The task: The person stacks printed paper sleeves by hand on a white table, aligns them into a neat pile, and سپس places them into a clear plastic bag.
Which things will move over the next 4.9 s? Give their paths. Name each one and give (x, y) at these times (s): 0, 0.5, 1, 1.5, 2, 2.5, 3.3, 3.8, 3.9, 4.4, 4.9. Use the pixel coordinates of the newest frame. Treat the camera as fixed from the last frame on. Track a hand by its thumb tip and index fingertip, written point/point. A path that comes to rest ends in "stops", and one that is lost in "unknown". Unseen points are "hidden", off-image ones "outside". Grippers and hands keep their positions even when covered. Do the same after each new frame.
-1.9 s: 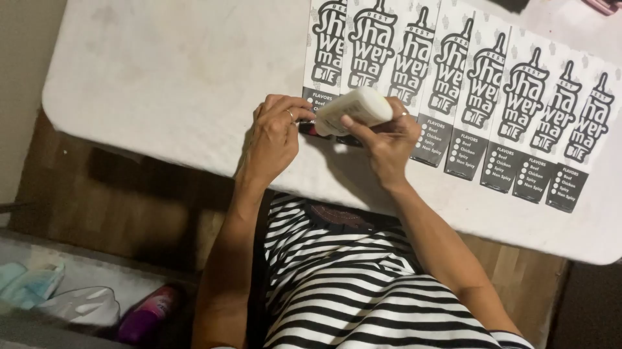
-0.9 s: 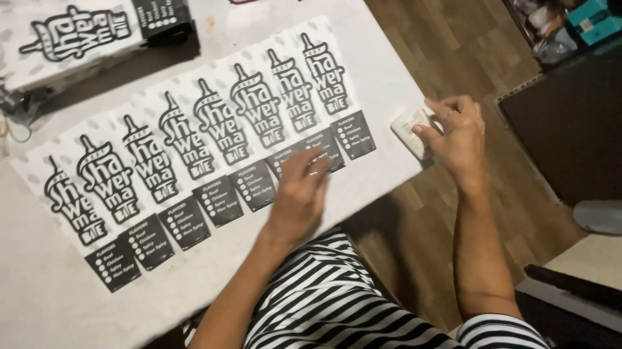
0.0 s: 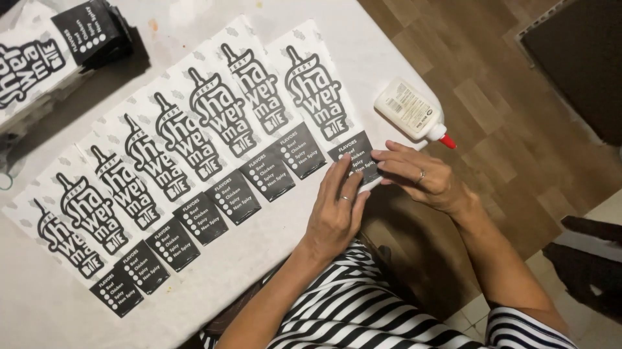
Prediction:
printed shawarma paper sleeve: (328, 107) (329, 113) (329, 112) (329, 114) (328, 115) (329, 114) (321, 81) stops
printed shawarma paper sleeve: (268, 105) (268, 105) (268, 105) (268, 105) (268, 105) (268, 105) (288, 120) (302, 133) stops
left hand: (369, 192)/(362, 172) (367, 195)/(365, 189) (363, 186)/(355, 182) (360, 181)/(350, 184) (357, 184)/(351, 176) (359, 186)/(352, 176) (356, 205)/(334, 178) (344, 213)/(338, 204) (345, 212)/(338, 206) (337, 207)/(335, 206) (336, 202)/(328, 206)
right hand: (381, 181)/(377, 167) (416, 204)/(385, 182) (381, 177)/(380, 174) (375, 171)/(384, 166) (374, 167)/(378, 161) (360, 176)/(375, 157) (345, 148)/(333, 134) (353, 201)/(347, 192) (357, 200)/(352, 193) (354, 195)/(356, 194) (338, 193)/(351, 184)

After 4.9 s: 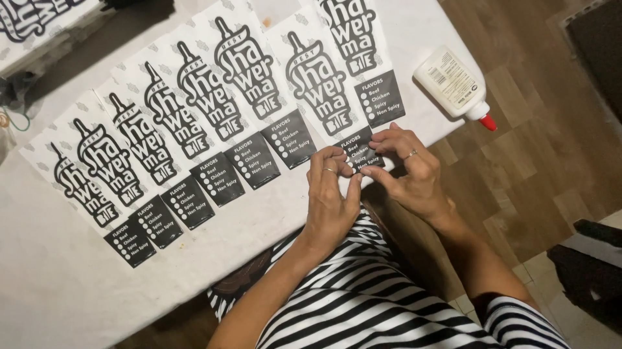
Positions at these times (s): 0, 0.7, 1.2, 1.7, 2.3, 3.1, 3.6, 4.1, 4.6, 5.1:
printed shawarma paper sleeve: (328, 102) (327, 103) (320, 107) (310, 109) (304, 109) (295, 78) stops
printed shawarma paper sleeve: (258, 87) (258, 87) (258, 87) (258, 87) (275, 102) (293, 123) stops
left hand: (357, 175)/(349, 178) (358, 178)/(349, 167) (355, 177)/(350, 167) (336, 182)/(316, 164) (337, 205)/(311, 176) (331, 206)/(323, 198) (325, 200)/(323, 204) (324, 197)/(318, 195) (330, 191)/(318, 182) (317, 198)/(316, 184)
right hand: (361, 165)/(377, 156) (375, 155)/(376, 149) (357, 170)/(370, 149) (357, 163)/(343, 149) (352, 173)/(341, 151) (349, 194)/(338, 190) (340, 188)/(344, 190) (328, 191)/(340, 179) (337, 182)/(342, 178) (340, 180)/(341, 177)

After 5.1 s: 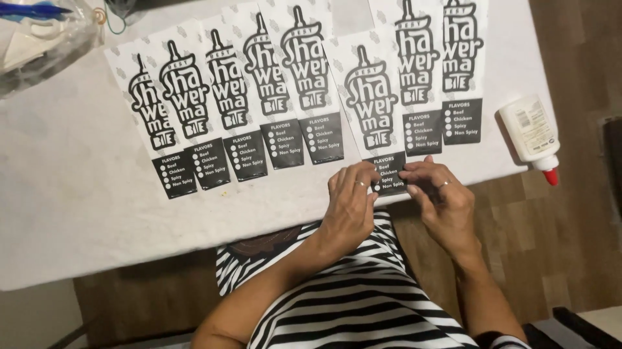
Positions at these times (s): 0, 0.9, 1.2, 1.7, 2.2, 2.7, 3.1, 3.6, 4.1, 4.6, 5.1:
printed shawarma paper sleeve: (375, 120) (401, 73) stops
printed shawarma paper sleeve: (311, 83) (349, 115) (349, 123) (350, 128) (351, 126) (350, 126) (349, 125) (349, 86) (359, 78) stops
printed shawarma paper sleeve: (271, 88) (271, 88) (271, 88) (271, 88) (271, 88) (271, 88) (271, 88) (286, 97) (314, 132) stops
left hand: (374, 192)/(380, 179) (361, 206)/(355, 184) (362, 209)/(359, 202) (358, 201)/(355, 205) (354, 201)/(351, 196) (358, 195)/(351, 186) (355, 196)/(353, 186) (339, 202)/(306, 163) (339, 214)/(331, 191) (333, 213)/(331, 214) (335, 211)/(326, 211)
right hand: (407, 182)/(410, 179) (372, 200)/(369, 182) (384, 198)/(379, 194) (381, 194)/(382, 198) (376, 188)/(385, 186) (382, 186)/(384, 184) (384, 189)/(382, 183) (360, 162)/(353, 140) (346, 210)/(343, 198) (350, 214)/(347, 213) (347, 211)/(347, 211)

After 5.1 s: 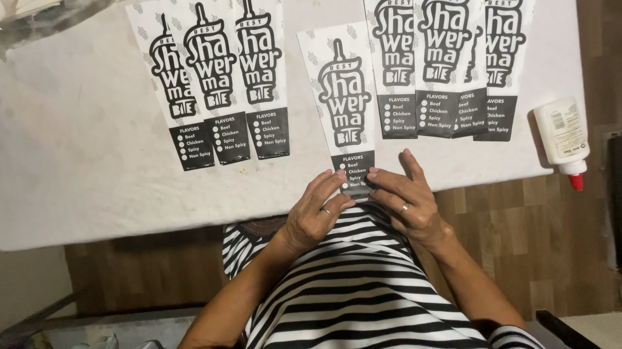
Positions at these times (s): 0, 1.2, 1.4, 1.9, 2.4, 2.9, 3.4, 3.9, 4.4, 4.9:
printed shawarma paper sleeve: (346, 117) (346, 120) (345, 119) (346, 120) (341, 113) (358, 86) stops
printed shawarma paper sleeve: (259, 77) (259, 77) (259, 77) (259, 77) (260, 75) (304, 115) (314, 129) stops
left hand: (356, 197)/(348, 196) (343, 191)/(336, 194) (367, 191)/(343, 182) (344, 191)/(340, 178) (311, 173)/(279, 140) (334, 206)/(325, 183) (321, 208)/(316, 204) (319, 199)/(315, 204) (313, 197)/(307, 194) (311, 195)/(308, 183)
right hand: (372, 197)/(370, 198) (369, 187)/(372, 183) (368, 186)/(369, 183) (357, 189)/(368, 179) (352, 189)/(341, 170) (337, 203)/(332, 184) (340, 205)/(340, 204) (337, 196)/(343, 197) (334, 196)/(337, 189) (335, 195)/(337, 186)

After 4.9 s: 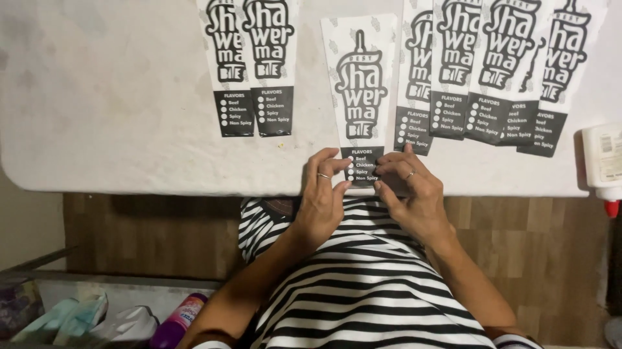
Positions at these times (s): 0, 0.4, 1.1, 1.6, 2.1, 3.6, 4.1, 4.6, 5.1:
printed shawarma paper sleeve: (361, 111) (362, 109) (384, 68) stops
printed shawarma paper sleeve: (270, 52) (270, 52) (331, 94) (333, 109) (332, 110) (332, 110) (329, 82) (335, 65) (335, 65)
printed shawarma paper sleeve: (228, 56) (228, 56) (228, 56) (228, 56) (228, 56) (228, 56) (240, 64) (292, 108) (290, 113)
left hand: (347, 179)/(347, 166) (343, 182)/(350, 176) (331, 189)/(333, 163) (323, 190)/(322, 183) (322, 185)/(318, 183) (319, 179)/(316, 166) (286, 171)/(255, 131) (284, 191)/(289, 174) (285, 191)/(284, 186)
right hand: (373, 182)/(377, 173) (377, 180)/(372, 174) (334, 190)/(329, 167) (340, 191)/(338, 189) (342, 184)/(349, 186) (336, 184)/(344, 177) (327, 164)/(316, 148) (303, 194)/(299, 183) (305, 190)/(304, 190)

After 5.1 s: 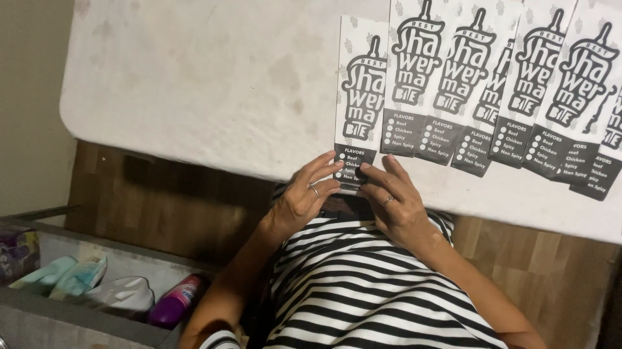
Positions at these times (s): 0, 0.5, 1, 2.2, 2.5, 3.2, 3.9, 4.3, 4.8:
printed shawarma paper sleeve: (614, 126) (614, 126) (614, 126) (614, 126) (614, 126) outside (478, 89) hidden hidden
printed shawarma paper sleeve: (570, 97) (570, 97) (570, 97) (570, 97) (570, 97) (570, 90) (417, 71) (437, 79) (437, 79)
printed shawarma paper sleeve: (360, 111) (359, 112) (358, 113) (362, 108) (363, 109) (363, 80) (383, 55) hidden hidden
left hand: (341, 187)/(341, 181) (342, 178)/(335, 181) (339, 177)/(333, 173) (349, 175)/(337, 164) (338, 174)/(339, 161) (403, 160)/(360, 90) (453, 118)/(401, 68) (400, 151)/(383, 99) (349, 192)/(356, 183)
right hand: (363, 189)/(362, 189) (359, 183)/(364, 187) (353, 180)/(359, 178) (358, 180)/(364, 172) (352, 184)/(363, 169) (576, 99)/outside (433, 117)/(493, 77) (441, 168)/(463, 132) (426, 204)/(422, 194)

